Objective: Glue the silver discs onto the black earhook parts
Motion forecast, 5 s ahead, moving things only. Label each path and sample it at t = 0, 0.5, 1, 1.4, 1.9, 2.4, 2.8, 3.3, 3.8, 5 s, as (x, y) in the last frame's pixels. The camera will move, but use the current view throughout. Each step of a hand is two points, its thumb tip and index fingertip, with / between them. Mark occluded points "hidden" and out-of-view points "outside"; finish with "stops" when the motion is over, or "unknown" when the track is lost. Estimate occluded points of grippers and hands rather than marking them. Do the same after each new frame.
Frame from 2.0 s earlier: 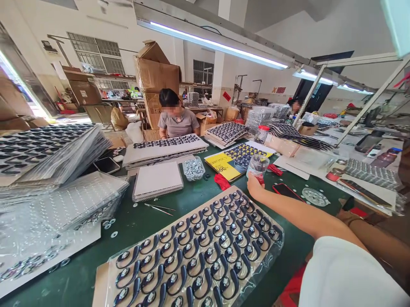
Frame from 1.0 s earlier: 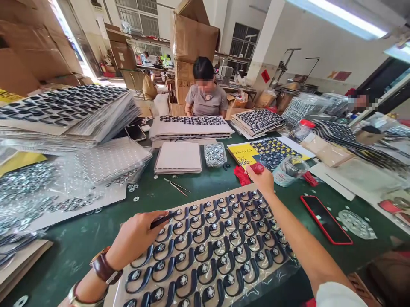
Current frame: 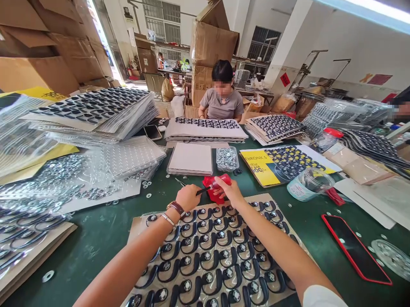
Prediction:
red squeeze glue bottle: (222, 182) (219, 183) (221, 172) (222, 173) (185, 178) (151, 184) (168, 185) (164, 195) (164, 199) (167, 196)
black tweezers: (202, 190) (202, 191) (190, 184) (179, 179) (154, 191) (117, 210) (130, 216) (146, 225) (147, 231) (144, 227)
crumpled red cloth: (212, 189) (211, 198) (199, 191) (189, 186) (138, 206) stops
right hand: (216, 177)/(214, 184) (217, 178)/(216, 184) (213, 169)/(211, 175) (217, 167)/(211, 175) (185, 169)/(180, 184) (159, 173)/(143, 187) (163, 179)/(162, 191) (153, 199)/(157, 203) (152, 205)/(156, 205) (155, 201)/(160, 206)

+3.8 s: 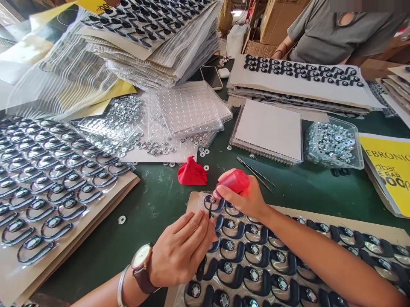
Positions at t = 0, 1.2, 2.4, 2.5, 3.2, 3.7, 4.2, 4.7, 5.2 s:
red squeeze glue bottle: (233, 182) (238, 180) (234, 186) (236, 182) (232, 203) (237, 201) stops
black tweezers: (209, 217) (207, 213) (181, 200) (184, 205) (202, 236) (203, 236) (203, 235) (202, 235) (181, 260)
left hand: (212, 237)/(216, 224) (206, 233)/(215, 222) (192, 199)/(200, 197) (193, 206)/(202, 203) (203, 261)/(209, 244) (203, 259)/(209, 243) (202, 258)/(209, 244) (201, 257)/(209, 243) (195, 249)/(209, 239)
right hand: (218, 187)/(219, 186) (222, 183)/(225, 188) (217, 192)/(221, 188) (219, 190)/(223, 188) (214, 212)/(217, 203) (219, 207)/(223, 200) (218, 204)/(222, 201) (216, 204)/(220, 202) (219, 204)/(223, 205)

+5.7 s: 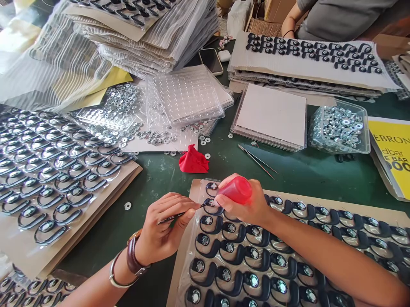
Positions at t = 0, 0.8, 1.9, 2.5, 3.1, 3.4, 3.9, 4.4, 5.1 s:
red squeeze glue bottle: (235, 190) (240, 201) (233, 209) (238, 205) (237, 206) (235, 208) (231, 209) (237, 203) (232, 230)
black tweezers: (181, 214) (198, 241) (200, 238) (200, 238) (185, 258) (172, 261) (174, 234) (174, 273) (195, 268)
left hand: (192, 212)/(202, 211) (192, 264)/(204, 248) (196, 265)/(206, 249) (197, 264)/(206, 249) (191, 260)/(206, 247) (188, 249)/(202, 242) (184, 233)/(195, 231) (190, 257)/(205, 247) (193, 306)/(201, 281)
right hand: (216, 198)/(220, 192) (220, 207)/(223, 200) (212, 218)/(218, 211) (217, 211)/(222, 206) (218, 211)/(221, 209) (215, 214)/(218, 212) (212, 220)/(217, 213) (221, 210)/(224, 204) (210, 243)/(217, 237)

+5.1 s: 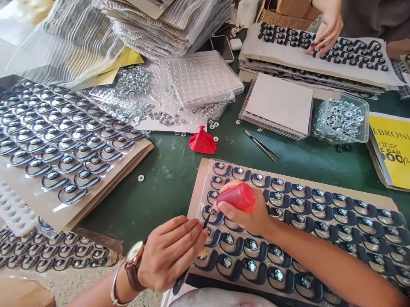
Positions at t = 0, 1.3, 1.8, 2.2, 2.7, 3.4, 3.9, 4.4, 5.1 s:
red squeeze glue bottle: (237, 197) (241, 196) (239, 197) (237, 203) (249, 208) (233, 223) (235, 220) (237, 219) (232, 232)
black tweezers: (204, 226) (204, 225) (183, 243) (182, 223) (196, 246) (199, 251) (199, 250) (197, 251) (171, 258)
left hand: (202, 252)/(209, 236) (198, 248)/(210, 235) (195, 237)/(209, 229) (191, 221)/(202, 220) (190, 269)/(203, 252) (192, 289)/(202, 266) (192, 286)/(201, 263) (191, 281)/(201, 263) (184, 253)/(196, 250)
right hand: (218, 206)/(223, 203) (221, 201)/(225, 199) (221, 203)/(224, 202) (216, 213)/(221, 206) (229, 212)/(231, 208) (213, 234)/(216, 221) (216, 228)/(219, 222) (217, 226)/(222, 225) (212, 246)/(216, 227)

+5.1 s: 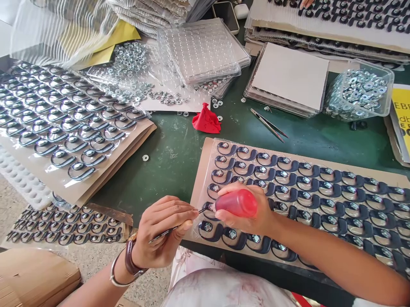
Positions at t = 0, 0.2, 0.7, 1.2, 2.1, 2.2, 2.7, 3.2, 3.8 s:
red squeeze glue bottle: (236, 203) (245, 193) (235, 221) (238, 224) (239, 218) (239, 218) (237, 222) (238, 232) (240, 226)
black tweezers: (177, 225) (175, 240) (197, 252) (198, 251) (197, 250) (197, 250) (173, 273) (173, 253) (169, 241)
left hand: (189, 222)/(201, 219) (186, 236)/(198, 227) (197, 280)/(202, 262) (197, 279)/(203, 261) (196, 277)/(204, 260) (196, 277)/(203, 260) (186, 265)/(201, 257) (182, 248)/(193, 248) (180, 238)/(190, 238)
right hand: (217, 215)/(220, 199) (224, 213)/(226, 198) (214, 235)/(218, 218) (217, 231)/(221, 223) (217, 225)/(220, 220) (217, 224)/(220, 220) (215, 231)/(220, 224) (216, 242)/(220, 229) (217, 238)/(221, 226)

